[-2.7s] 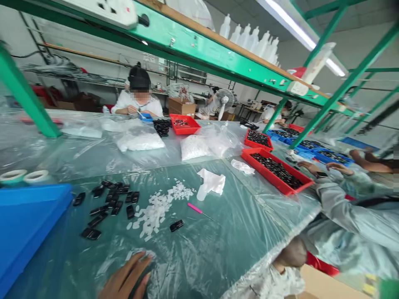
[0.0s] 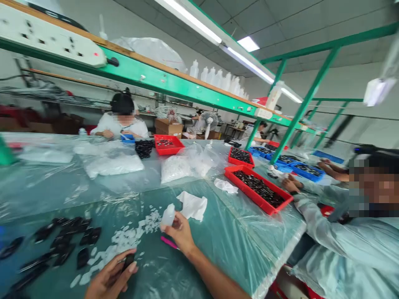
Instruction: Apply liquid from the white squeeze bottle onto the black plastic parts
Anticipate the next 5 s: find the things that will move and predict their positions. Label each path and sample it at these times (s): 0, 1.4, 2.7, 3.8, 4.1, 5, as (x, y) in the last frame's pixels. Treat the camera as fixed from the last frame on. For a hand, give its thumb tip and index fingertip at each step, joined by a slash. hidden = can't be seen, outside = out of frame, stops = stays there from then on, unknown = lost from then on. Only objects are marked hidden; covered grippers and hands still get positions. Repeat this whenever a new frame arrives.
white translucent squeeze bottle: (168, 218) (159, 242) (148, 262) stops
small black plastic part: hidden (95, 281) (103, 287) (109, 287) (108, 290) (108, 291)
right hand: (168, 218)/(167, 215) (174, 230)/(168, 239) (158, 251)/(162, 246) (157, 259)/(162, 249) (155, 260)/(160, 249) (157, 256)/(163, 248)

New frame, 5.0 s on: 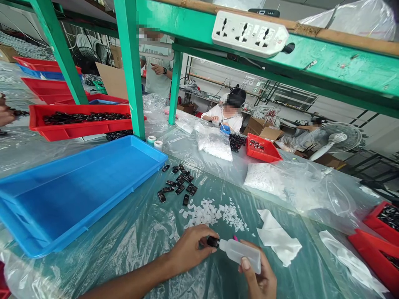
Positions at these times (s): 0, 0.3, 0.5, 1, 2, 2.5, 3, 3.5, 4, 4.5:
left hand: (218, 250)/(221, 241) (216, 250)/(220, 241) (215, 250)/(221, 240) (216, 251)/(214, 246) (218, 251)/(222, 242) (218, 253)/(220, 245) stops
right hand: (244, 252)/(242, 245) (235, 260)/(239, 249) unknown

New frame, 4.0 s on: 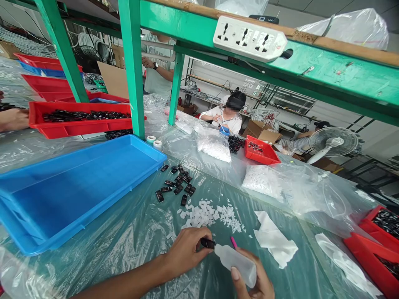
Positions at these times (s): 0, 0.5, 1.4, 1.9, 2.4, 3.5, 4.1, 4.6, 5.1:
white translucent squeeze bottle: (240, 258) (239, 259) (241, 252) (242, 253) (239, 258) (244, 254) (268, 235) (297, 235) (294, 240)

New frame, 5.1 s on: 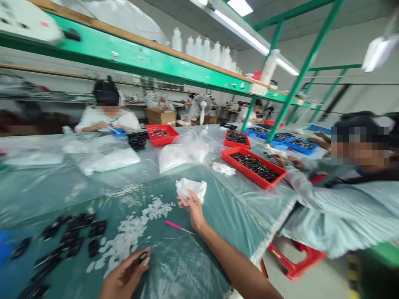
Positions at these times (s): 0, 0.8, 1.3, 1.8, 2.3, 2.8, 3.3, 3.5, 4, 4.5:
white translucent squeeze bottle: (184, 194) (156, 237) (151, 248) (154, 247) (176, 207) (173, 211) (167, 216) stops
small black plastic part: hidden (130, 262) (132, 265) (131, 264) (118, 259) (109, 260) (111, 263) (113, 264) (120, 263) (133, 263)
right hand: (183, 196)/(182, 192) (164, 226)/(159, 231) (155, 241)/(158, 236) (158, 241)/(160, 235) (175, 211)/(180, 199) (175, 213)/(182, 202) (138, 277)/(127, 268) (137, 275)/(126, 267) (150, 248)/(152, 244) (151, 246)/(150, 241)

